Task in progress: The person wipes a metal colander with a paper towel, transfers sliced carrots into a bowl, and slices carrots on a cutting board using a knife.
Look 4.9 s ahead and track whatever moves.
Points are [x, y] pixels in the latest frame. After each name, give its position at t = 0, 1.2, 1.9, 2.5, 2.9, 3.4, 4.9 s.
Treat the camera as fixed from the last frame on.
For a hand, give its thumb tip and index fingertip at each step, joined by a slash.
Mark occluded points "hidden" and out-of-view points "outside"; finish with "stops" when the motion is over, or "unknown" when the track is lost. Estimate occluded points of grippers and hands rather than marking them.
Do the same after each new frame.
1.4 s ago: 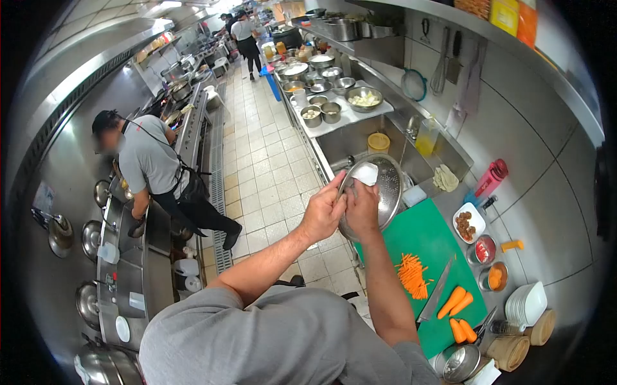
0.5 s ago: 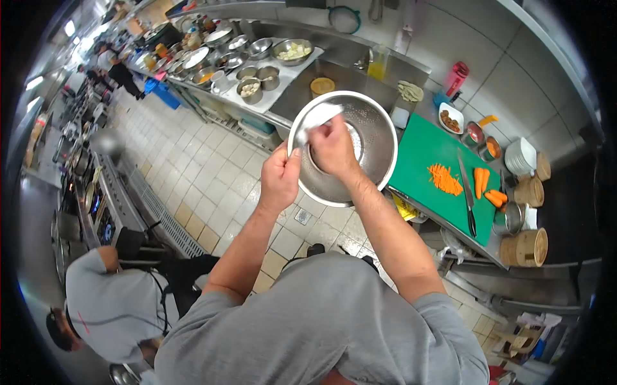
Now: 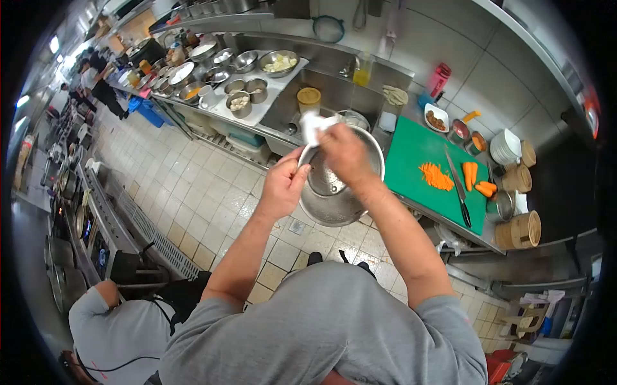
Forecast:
metal colander: [339, 176] [329, 144] [367, 148] [357, 143] [376, 154] [373, 152] [372, 162]
white paper towel: [315, 126] [345, 126] [327, 160] [365, 181] [377, 127] [387, 141] [432, 152]
left hand: [307, 168]/[298, 177] [293, 148]/[298, 144] [325, 144]/[331, 148] [312, 129]/[320, 132] [349, 139]/[345, 149] [348, 142]/[343, 151] [327, 144]/[340, 146]
right hand: [323, 146]/[316, 133] [351, 141]/[347, 131] [335, 157]/[335, 156] [377, 191]/[374, 189] [380, 146]/[374, 141] [390, 156]/[386, 150] [426, 165]/[429, 156]

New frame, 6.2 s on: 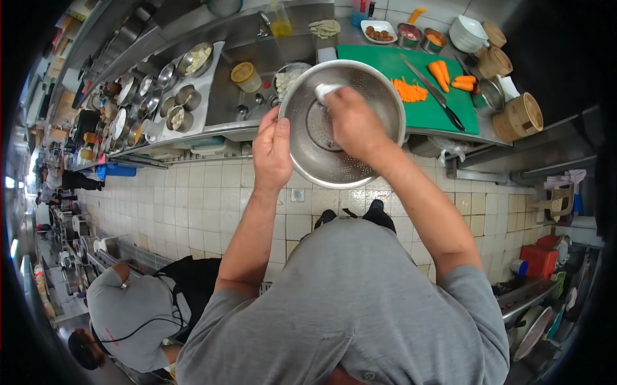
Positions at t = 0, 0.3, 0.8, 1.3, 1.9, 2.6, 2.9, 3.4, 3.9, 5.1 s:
metal colander: [340, 123] [337, 124] [353, 135] [369, 144] [363, 155] [293, 120] [300, 119] [330, 84] [348, 64] [340, 74]
white paper towel: [326, 92] [312, 137] [311, 137] [379, 103] [398, 156] hidden hidden hidden hidden hidden
pile of julienned carrot strips: [410, 91] [410, 91] [410, 91] [410, 91] [410, 91] [410, 91] [410, 91] [398, 84] [402, 80] [341, 77]
left hand: [283, 121]/[297, 125] [283, 119]/[294, 123] [307, 129]/[312, 131] [326, 127]/[329, 137] [327, 139]/[329, 144] [265, 125]/[267, 126] [273, 125]/[276, 125] [295, 85]/[299, 87] [321, 63]/[325, 70] [307, 77]/[313, 78]
right hand: [335, 118]/[330, 114] [331, 156]/[330, 153] [316, 154]/[314, 152] [388, 125]/[384, 117] [401, 173]/[398, 166] [446, 160]/[445, 155] [437, 155]/[434, 158] [393, 85]/[406, 75] [402, 82]/[400, 74] [415, 77]/[414, 78]

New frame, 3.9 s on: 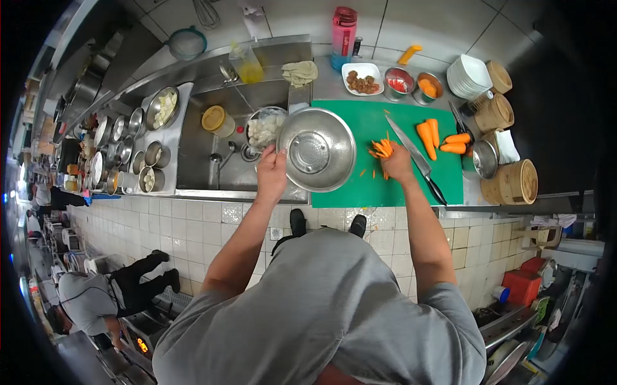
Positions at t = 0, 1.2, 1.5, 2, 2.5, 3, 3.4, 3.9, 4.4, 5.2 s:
metal colander: [315, 149] [307, 157] [303, 159] [298, 163] [307, 172] [301, 242] [342, 246] [359, 240] [356, 244] [396, 84]
pile of julienned carrot strips: [382, 149] [308, 158] [305, 160] [300, 163] [309, 171] [304, 238] [344, 245] [359, 241] [355, 244] [392, 91]
left hand: [282, 152]/[288, 157] [268, 168]/[275, 166] [263, 170]/[270, 168] [258, 176]/[265, 173] [265, 178]/[273, 177] [267, 260]/[275, 255] [314, 257]/[319, 256] [332, 250]/[337, 247] [330, 254]/[336, 251] [367, 87]/[368, 87]
right hand: [381, 156]/[380, 144] [398, 147]/[396, 147] [393, 114]/[390, 114] [385, 160]/[388, 151] [353, 176]/[366, 150] [359, 169]/[366, 154] [359, 172]/[361, 169] [366, 202]/[366, 200] [354, 225]/[353, 222] [440, 200]/[446, 192]

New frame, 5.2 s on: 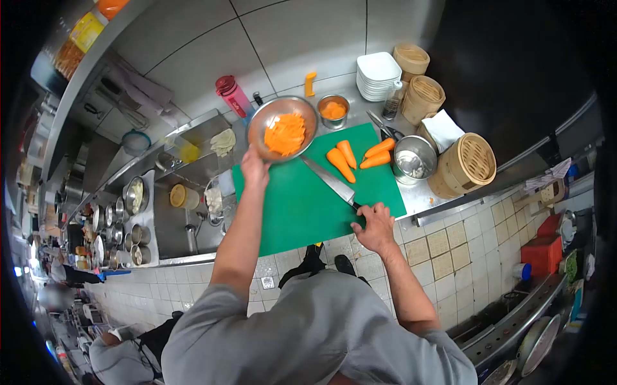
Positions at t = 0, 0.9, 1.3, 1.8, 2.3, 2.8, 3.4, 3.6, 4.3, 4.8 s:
metal colander: [282, 128] [299, 113] stops
pile of julienned carrot strips: [285, 134] [300, 116] stops
black-handled chef's knife: [338, 188] [381, 248] [369, 237] [340, 218] [332, 218] [323, 214] [325, 217] stops
peeled carrot: [340, 164] [339, 170] [295, 204] [287, 208] [295, 204] [296, 198] stops
left hand: [251, 145]/[257, 143] [328, 170]/[335, 160] [300, 204]/[290, 197] [253, 210]/[251, 208] [296, 222]/[295, 203] [304, 215]/[300, 201] [306, 213]/[302, 200] [296, 202]/[293, 196] [301, 213]/[295, 198] [303, 210]/[300, 200]
right hand: [356, 225]/[361, 214] [402, 280]/[403, 265] [385, 253]/[379, 258] [351, 244]/[352, 237] [339, 243]/[341, 237] [336, 244]/[335, 233] [338, 249]/[338, 238] stops

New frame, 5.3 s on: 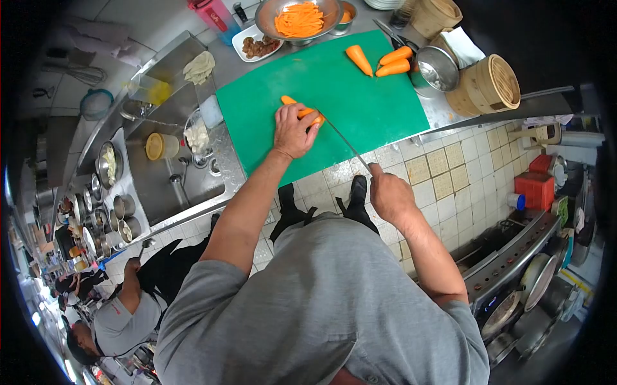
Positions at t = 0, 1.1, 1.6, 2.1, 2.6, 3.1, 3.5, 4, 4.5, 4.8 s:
black-handled chef's knife: [350, 146] [335, 130] [317, 112] [328, 121] [312, 108] [328, 125] [320, 119] [326, 126] [310, 108] [309, 107]
right hand: [379, 185]/[376, 174] [364, 167]/[363, 157] [345, 145]/[343, 138] [355, 157]/[356, 150] [339, 143]/[338, 136] [359, 164]/[361, 157] [348, 155]/[348, 149] [354, 165]/[355, 156] [337, 145]/[336, 139] [335, 145]/[336, 138]

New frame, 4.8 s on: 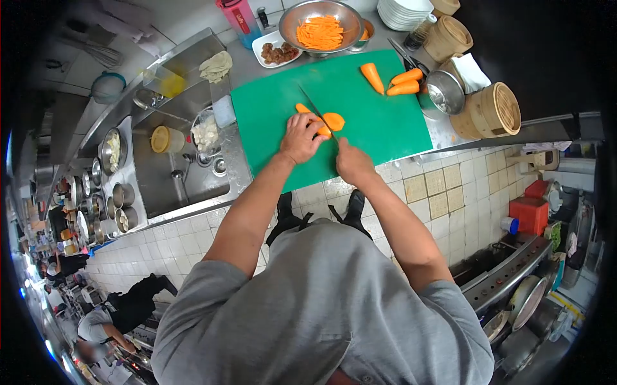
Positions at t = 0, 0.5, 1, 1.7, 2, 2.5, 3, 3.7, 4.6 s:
black-handled chef's knife: [322, 118] [341, 147] [326, 124] [321, 120] [326, 125] [334, 140] [324, 124] [318, 119] [334, 145]
left hand: [326, 138]/[321, 125] [325, 136]/[322, 125] [324, 136]/[320, 123] [324, 136]/[320, 124] [322, 135]/[317, 122] [322, 136]/[317, 122] [321, 134]/[315, 120] [320, 135]/[316, 121] [315, 130]/[313, 120]
right hand: [344, 157]/[345, 151] [367, 186]/[366, 177] [345, 159]/[347, 152] [342, 155]/[342, 150] [345, 160]/[348, 155] [357, 176]/[356, 170] [346, 162]/[346, 155] [339, 154]/[339, 148] [359, 184]/[358, 174]

